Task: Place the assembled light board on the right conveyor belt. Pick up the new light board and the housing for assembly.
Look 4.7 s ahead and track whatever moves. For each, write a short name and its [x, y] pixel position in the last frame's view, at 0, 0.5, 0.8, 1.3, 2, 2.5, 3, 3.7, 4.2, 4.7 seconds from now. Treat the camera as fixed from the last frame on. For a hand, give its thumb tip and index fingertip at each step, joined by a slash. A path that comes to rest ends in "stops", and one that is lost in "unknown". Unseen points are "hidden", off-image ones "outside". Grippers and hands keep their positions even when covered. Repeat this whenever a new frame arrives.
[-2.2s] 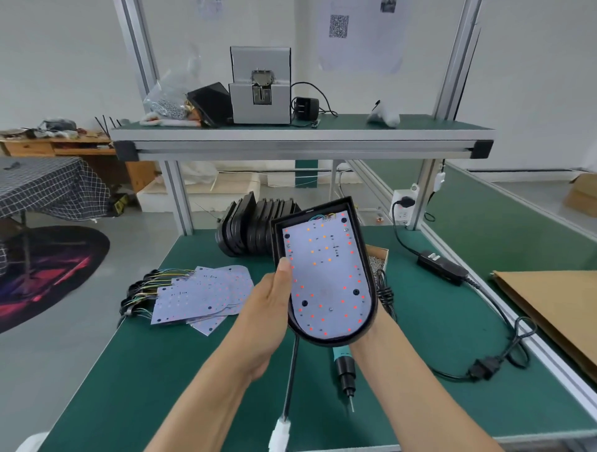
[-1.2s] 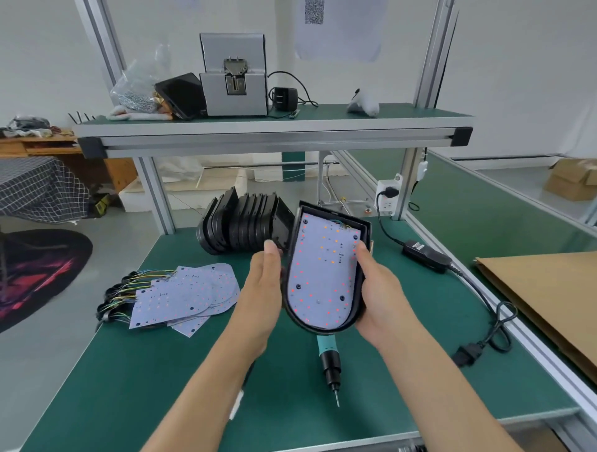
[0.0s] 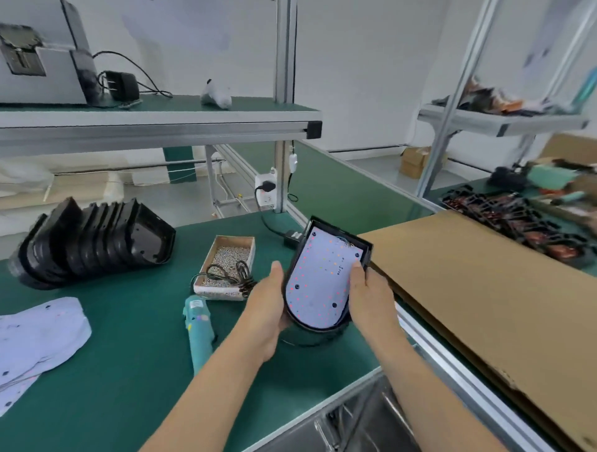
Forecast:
assembled LED light in black housing: [324, 276] [425, 256] [433, 265] [432, 266] [371, 268] hidden hidden hidden hidden hidden
black plastic housing: [149, 235] [149, 235] [149, 235] [149, 235] [149, 235] [149, 235] [146, 232] [57, 385] [15, 446] outside
left hand: [280, 263]/[307, 275] [389, 255]/[400, 255] [395, 255]/[401, 263] [394, 255]/[399, 267] [137, 294]/[157, 302] [130, 337]/[137, 336] [125, 339]/[132, 342] [58, 359]/[67, 367] [34, 390]/[14, 441] outside
right hand: [356, 262]/[355, 287] [441, 270]/[429, 270] [443, 280]/[436, 282] [444, 278]/[448, 300] [185, 292]/[176, 288] [141, 273]/[151, 260] [149, 260]/[155, 265] outside outside outside

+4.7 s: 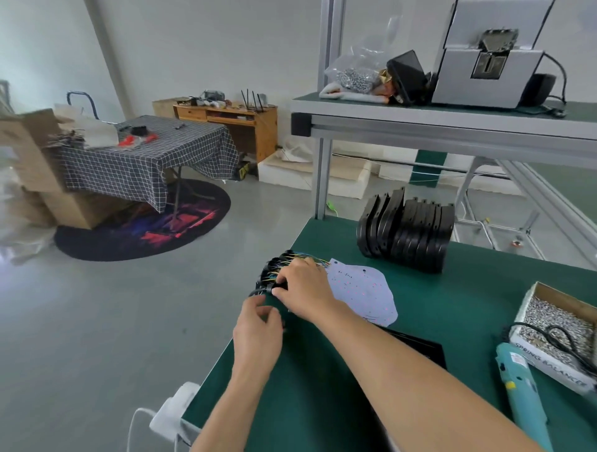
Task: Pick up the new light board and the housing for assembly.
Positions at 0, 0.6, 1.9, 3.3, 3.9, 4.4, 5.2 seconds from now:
black plastic housing: [415, 359] [415, 359] [415, 359] [415, 359] [415, 359] [415, 359] [441, 411]
white LED board with cable: [340, 294] [336, 294] [493, 308] [397, 358] [533, 421] outside [551, 450]
left hand: [270, 312]/[267, 297] [268, 302]/[275, 284] [224, 234]/[235, 229] [295, 223]/[303, 198] [447, 281]/[458, 264] [370, 315]/[355, 337] [391, 338]/[385, 337]
right hand: [274, 284]/[277, 280] [289, 272]/[285, 277] [493, 212]/[483, 215] [395, 259]/[390, 267] [429, 285]/[412, 259] [492, 325]/[471, 333] [455, 317]/[437, 324]

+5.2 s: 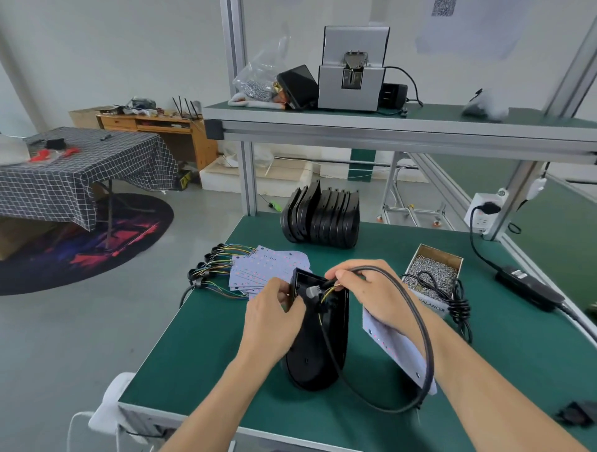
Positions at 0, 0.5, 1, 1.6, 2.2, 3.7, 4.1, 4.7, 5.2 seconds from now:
black plastic housing: [317, 331] [320, 328] [324, 322] [392, 244] [387, 210] [331, 282] [332, 283] [337, 289] [341, 299]
white LED board with cable: [398, 347] [397, 358] [407, 374] [498, 326] [471, 287] [376, 331] [372, 345] [380, 351] [421, 328]
left hand: [299, 297]/[293, 297] [306, 303]/[304, 286] [303, 282]/[307, 279] [271, 311]/[267, 340] [316, 238]/[328, 226] [303, 226]/[342, 237] [311, 225]/[343, 238] [322, 231]/[345, 244] [319, 234]/[348, 244]
right hand: [341, 271]/[328, 278] [330, 274]/[331, 265] [341, 279]/[352, 295] [417, 206]/[426, 237] [417, 181]/[418, 198] [359, 244]/[358, 248] [332, 254]/[339, 240] [339, 255]/[342, 245] [340, 260]/[346, 251]

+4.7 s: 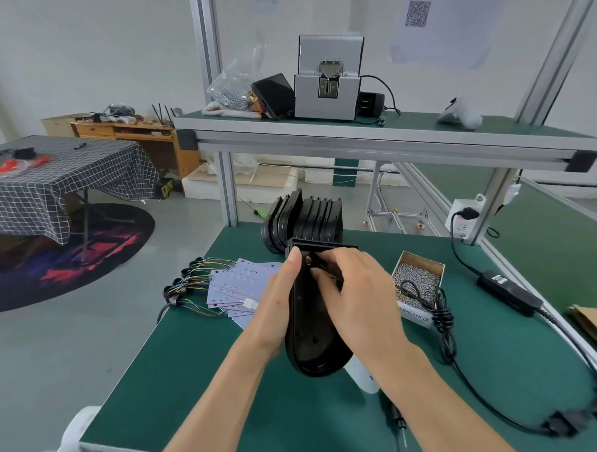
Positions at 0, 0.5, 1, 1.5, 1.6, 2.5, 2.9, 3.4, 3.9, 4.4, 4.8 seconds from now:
black plastic housing: [315, 309] [318, 320] [317, 326] [320, 332] [322, 331] [319, 332] [318, 333] [314, 330] [291, 320] [301, 323] [300, 324]
white LED board with cable: [362, 373] [403, 345] [375, 381] [406, 354] [408, 350] hidden hidden [367, 367] [357, 360] [329, 351] [323, 339]
left hand: [299, 247]/[325, 257] [296, 250]/[328, 258] [306, 251]/[333, 267] [303, 249]/[330, 268] [308, 251]/[330, 278] [314, 265]/[332, 283] [309, 266]/[317, 287] [290, 258]/[324, 263] [237, 251]/[308, 243] [255, 263]/[308, 278] [265, 270]/[303, 276]
right hand: [318, 270]/[320, 260] [319, 276]/[325, 266] [327, 274]/[334, 278] [326, 283]/[322, 281] [328, 283]/[323, 280] [329, 283]/[324, 281] [318, 294]/[307, 284] [317, 287]/[296, 272] [351, 311]/[363, 333] [339, 301]/[338, 324] [338, 288]/[332, 298]

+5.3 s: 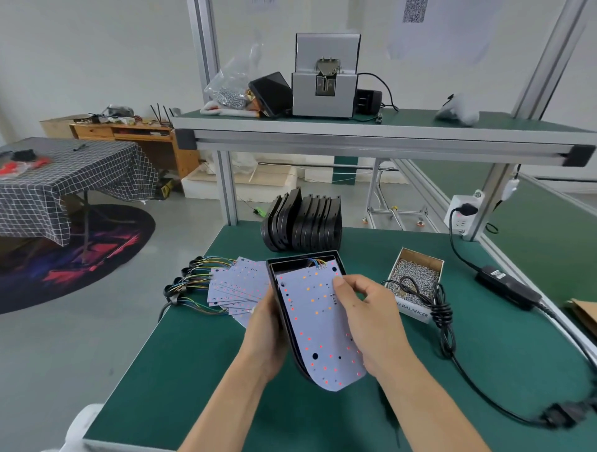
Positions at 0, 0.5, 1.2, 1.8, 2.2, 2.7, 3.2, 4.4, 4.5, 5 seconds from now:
black plastic housing: [304, 317] [314, 310] [304, 311] [310, 307] [314, 295] [321, 298] [320, 298] [325, 290] stops
white LED board with cable: [321, 324] [331, 320] [312, 324] [317, 320] [317, 303] [321, 304] [322, 304] [327, 293] stops
left hand: [276, 275]/[307, 276] [290, 276]/[309, 276] [271, 269]/[302, 273] [281, 266]/[305, 268] [281, 258]/[305, 261] [293, 268]/[304, 278] [308, 282]/[302, 264] [330, 281]/[314, 253] [330, 281]/[315, 253] [327, 291]/[314, 259]
right hand: [336, 277]/[326, 284] [344, 273]/[335, 277] [307, 323]/[326, 266] [310, 387]/[314, 293] [310, 356]/[322, 282] [316, 361]/[326, 286] [318, 361]/[327, 289] [329, 348]/[333, 272] [328, 347]/[334, 275] [333, 327]/[334, 272]

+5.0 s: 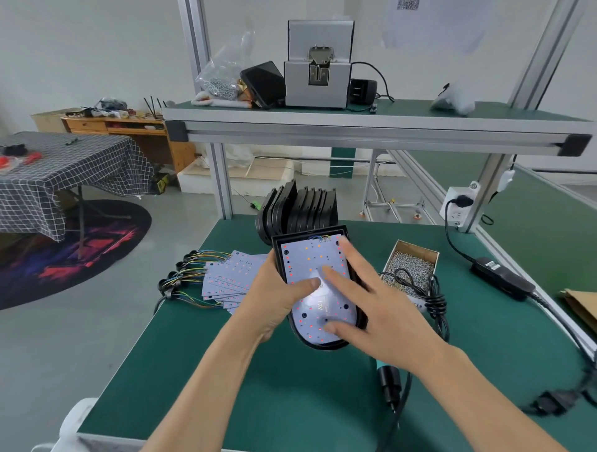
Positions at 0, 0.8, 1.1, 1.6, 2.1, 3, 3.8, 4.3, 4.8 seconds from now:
black plastic housing: [317, 287] [319, 284] [340, 269] [373, 266] [377, 265] [334, 283] [326, 258] [319, 266] [318, 264]
white LED board with cable: [318, 289] [319, 286] [345, 267] hidden hidden hidden hidden hidden hidden
left hand: [321, 284]/[308, 252] [307, 267]/[304, 250] [283, 231]/[307, 236] [308, 248]/[295, 263] [296, 246]/[304, 236] [313, 246]/[318, 239] [313, 262]/[313, 272] [315, 280]/[316, 294] [317, 283]/[322, 290]
right hand: [327, 319]/[327, 264] [338, 291]/[335, 298] [346, 283]/[333, 289] [356, 300]/[354, 298] [378, 288]/[346, 288] [335, 240]/[316, 272] [310, 259]/[305, 264] [313, 262]/[306, 272] [319, 263]/[306, 281]

